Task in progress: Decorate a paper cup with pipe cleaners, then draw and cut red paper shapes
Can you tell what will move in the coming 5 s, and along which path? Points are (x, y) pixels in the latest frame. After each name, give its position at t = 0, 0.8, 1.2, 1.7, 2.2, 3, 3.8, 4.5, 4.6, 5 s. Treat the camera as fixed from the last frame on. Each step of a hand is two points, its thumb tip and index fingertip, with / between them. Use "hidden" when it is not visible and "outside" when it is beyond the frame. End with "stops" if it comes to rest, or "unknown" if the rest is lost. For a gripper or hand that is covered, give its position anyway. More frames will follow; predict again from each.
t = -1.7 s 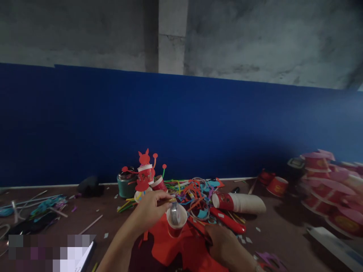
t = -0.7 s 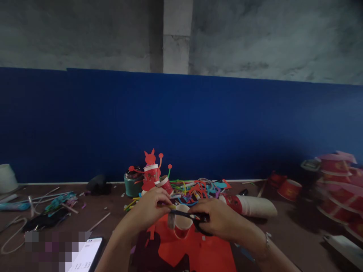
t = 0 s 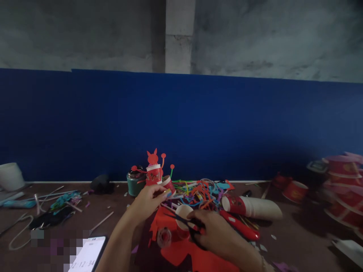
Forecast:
bunch of yellow, blue and pink bendy straws: (167, 193) (183, 213) (187, 209) (193, 207) (198, 208) (189, 195) (197, 205) (196, 198) (198, 198) (197, 222)
black-handled scissors: (203, 231) (209, 243) (213, 239) stops
left hand: (170, 193)/(171, 197) (186, 194)/(181, 193) (191, 197)/(189, 194) (194, 209)/(192, 193) (193, 208)/(203, 208) (196, 198)/(195, 200) (203, 212)/(199, 214) (195, 198)/(190, 201) (196, 199)/(192, 202) (197, 231)/(197, 234)

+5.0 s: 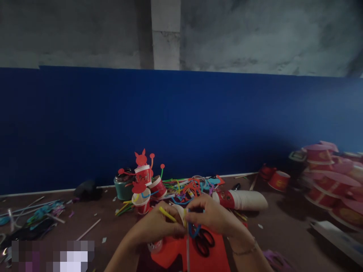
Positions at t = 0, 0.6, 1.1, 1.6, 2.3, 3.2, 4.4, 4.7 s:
bunch of yellow, blue and pink bendy straws: (185, 221) (181, 198) (165, 187) (175, 191) (179, 197) (188, 190) (180, 207) (184, 204)
left hand: (185, 230)/(185, 234) (186, 198)/(182, 213) (166, 185)/(167, 195) (178, 191)/(178, 200) (183, 202)/(178, 215) (182, 195)/(181, 195) (181, 225)/(182, 241) (181, 222)/(185, 223)
right hand: (184, 217)/(187, 226) (184, 193)/(182, 190) (181, 213)/(192, 228) (179, 191)/(184, 202) (181, 198)/(186, 206) (188, 184)/(187, 184) (177, 211)/(172, 211) (181, 199)/(181, 204)

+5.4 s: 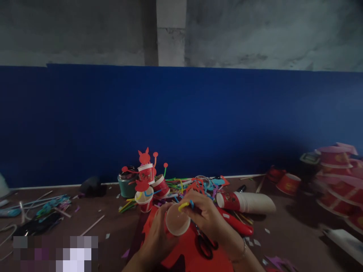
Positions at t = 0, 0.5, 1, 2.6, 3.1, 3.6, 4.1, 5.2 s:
red paper cup with white inside: (176, 222) (178, 223) (175, 223) (178, 224) (182, 228) (179, 226) (175, 221) (179, 227)
bunch of yellow, blue and pink bendy straws: (186, 205) (184, 210) (181, 213) (179, 209) (180, 211) (181, 213) (179, 218) hidden
left hand: (173, 231)/(171, 206) (174, 235)/(172, 205) (174, 234)/(171, 205) (180, 231)/(184, 220) (181, 238)/(183, 216) (182, 236)/(180, 215) (178, 232)/(176, 209) (182, 243)/(183, 212)
right hand: (183, 206)/(180, 211) (180, 212)/(174, 215) (178, 216)/(172, 220) (178, 212)/(177, 217) unknown

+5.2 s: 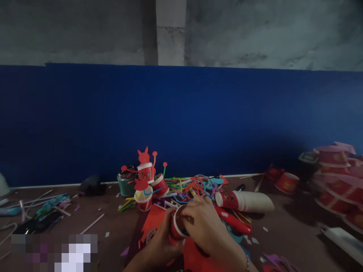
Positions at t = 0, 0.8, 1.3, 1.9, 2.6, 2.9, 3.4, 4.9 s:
red paper cup with white inside: (178, 225) (178, 225) (177, 220) (172, 204) (170, 212) (170, 212) (173, 212) (174, 219)
bunch of yellow, blue and pink bendy straws: hidden hidden (187, 215) (173, 195) (169, 214) (170, 215) (177, 215) hidden
left hand: (181, 241)/(182, 210) (180, 240)/(184, 215) (179, 231)/(178, 207) (167, 218)/(162, 198) (170, 221)/(158, 203) (173, 224)/(161, 202) (172, 224)/(164, 204) (179, 231)/(172, 207)
right hand: (185, 218)/(182, 226) (181, 217)/(181, 229) (183, 213)/(178, 219) (176, 210)/(175, 220) (181, 253)/(182, 262) (183, 204)/(182, 209) (179, 204)/(175, 205) (182, 209)/(180, 219)

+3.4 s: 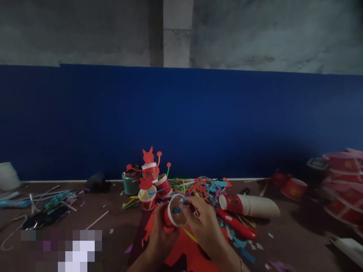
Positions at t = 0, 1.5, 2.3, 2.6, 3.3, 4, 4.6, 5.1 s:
red paper cup with white inside: (176, 212) (178, 220) (181, 223) (178, 220) (180, 224) stops
left hand: (175, 225)/(168, 204) (182, 232)/(176, 207) (182, 233)/(180, 211) (181, 232)/(176, 209) (182, 235)/(180, 212) stops
right hand: (183, 205)/(179, 206) (186, 210)/(183, 220) (187, 211)/(184, 220) (187, 211)/(181, 214) (189, 210)/(186, 218) (188, 208)/(186, 217) (188, 208)/(184, 216) (190, 209)/(184, 213)

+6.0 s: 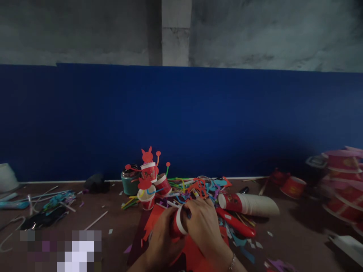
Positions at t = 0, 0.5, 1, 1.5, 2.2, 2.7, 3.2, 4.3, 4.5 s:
bunch of yellow, blue and pink bendy straws: hidden hidden hidden hidden (192, 238) (187, 228) (192, 235) (190, 235) (189, 228)
left hand: (178, 234)/(177, 209) (179, 236)/(179, 211) (178, 237)/(179, 212) (179, 237)/(180, 212) (185, 243)/(184, 214) (184, 235)/(180, 210) (183, 238)/(180, 213) (182, 239)/(180, 210) (180, 234)/(176, 209)
right hand: (186, 209)/(184, 213) (188, 211)/(185, 215) (187, 211)/(180, 205) (188, 210)/(182, 209) (186, 212)/(184, 217) (188, 213)/(183, 212) (187, 208)/(187, 213) (186, 211)/(187, 204) (189, 209)/(186, 210)

